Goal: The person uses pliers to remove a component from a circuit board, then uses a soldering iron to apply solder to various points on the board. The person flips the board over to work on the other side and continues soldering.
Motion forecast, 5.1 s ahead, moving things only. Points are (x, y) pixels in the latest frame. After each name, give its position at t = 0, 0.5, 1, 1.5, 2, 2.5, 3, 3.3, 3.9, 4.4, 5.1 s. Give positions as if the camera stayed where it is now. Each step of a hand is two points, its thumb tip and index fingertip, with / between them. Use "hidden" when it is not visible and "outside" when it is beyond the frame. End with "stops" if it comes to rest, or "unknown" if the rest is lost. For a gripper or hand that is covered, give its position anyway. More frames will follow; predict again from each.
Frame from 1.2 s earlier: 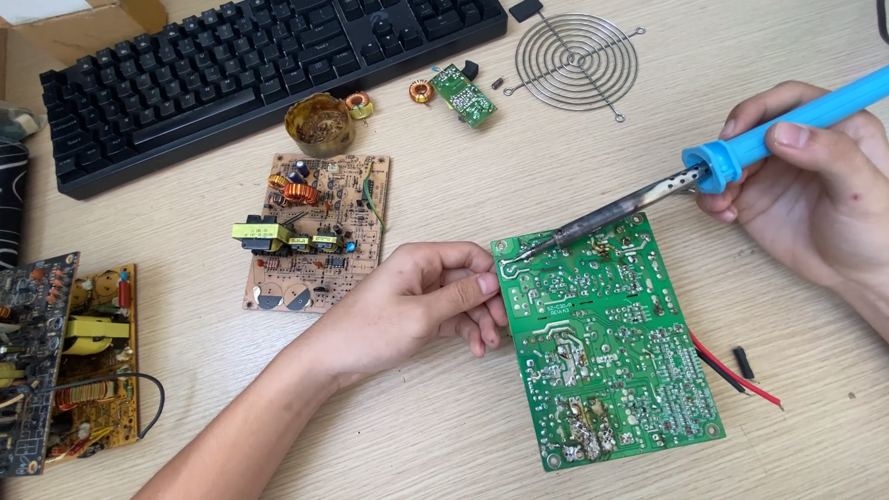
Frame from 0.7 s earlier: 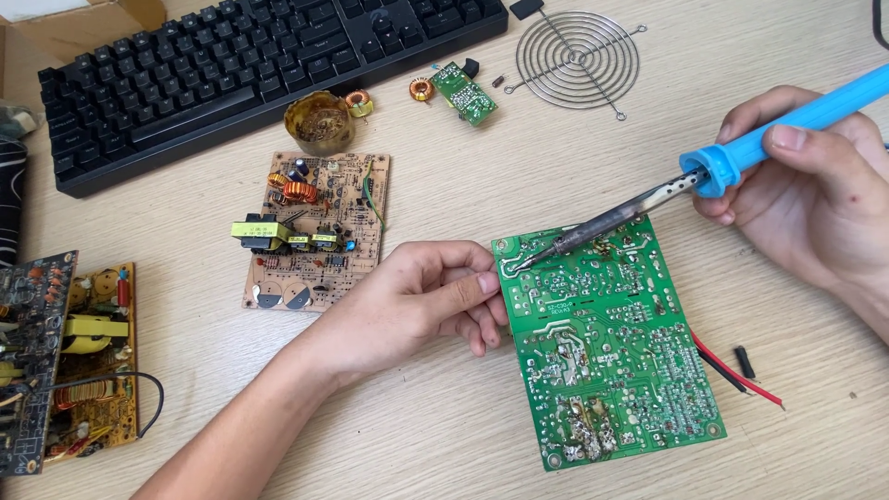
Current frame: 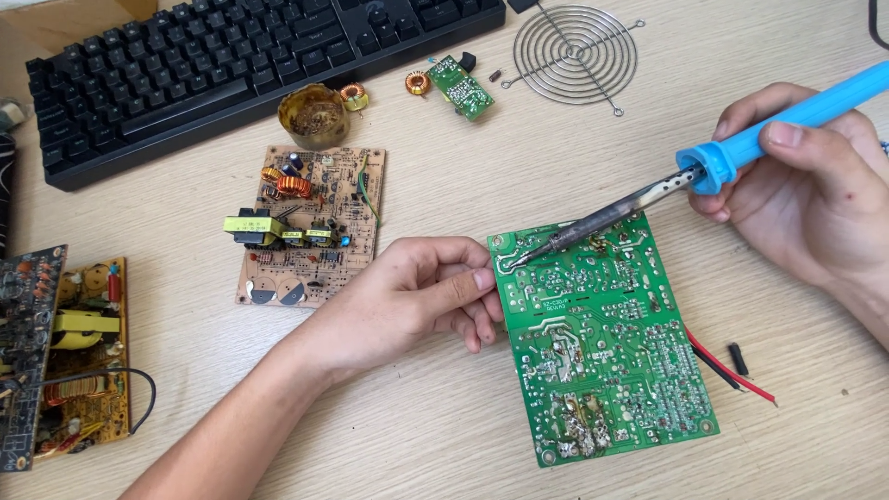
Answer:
right hand: (770, 135)/(725, 136) (763, 138)/(717, 139) (767, 137)/(721, 138) (759, 140)/(715, 140) (762, 137)/(718, 140) (770, 132)/(724, 136) (757, 136)/(712, 138) (759, 134)/(714, 137) (758, 134)/(714, 140) (752, 140)/(714, 144) (759, 136)/(717, 136)

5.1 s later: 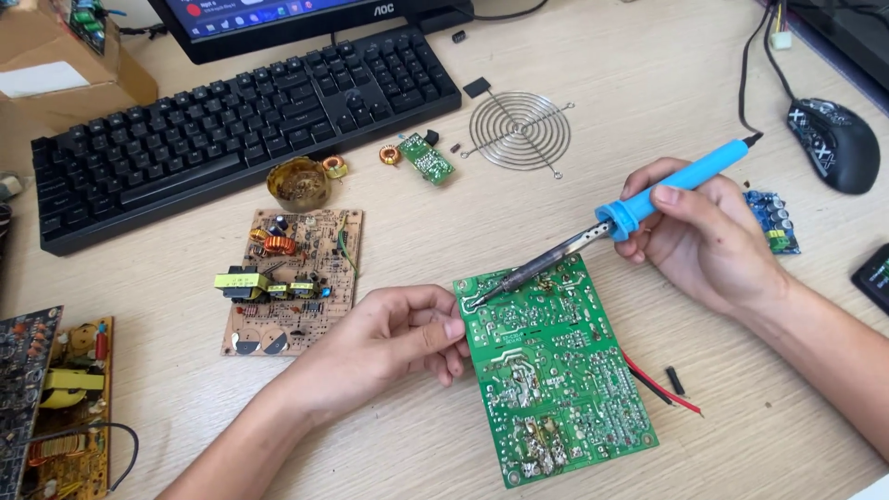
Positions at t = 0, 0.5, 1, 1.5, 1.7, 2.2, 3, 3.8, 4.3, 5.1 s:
blue-handled soldering iron: (615, 221) (613, 220) (612, 221) (612, 221) (612, 221) (612, 220) (610, 221) (614, 219) (613, 219) (636, 102)
right hand: (656, 193)/(628, 193) (653, 195)/(626, 192) (652, 194)/(627, 195) (652, 194)/(625, 196) (652, 194)/(626, 194) (651, 194)/(624, 196) (651, 195)/(624, 193) (652, 192)/(625, 193) (654, 193)/(627, 193) (668, 64)/(666, 101)

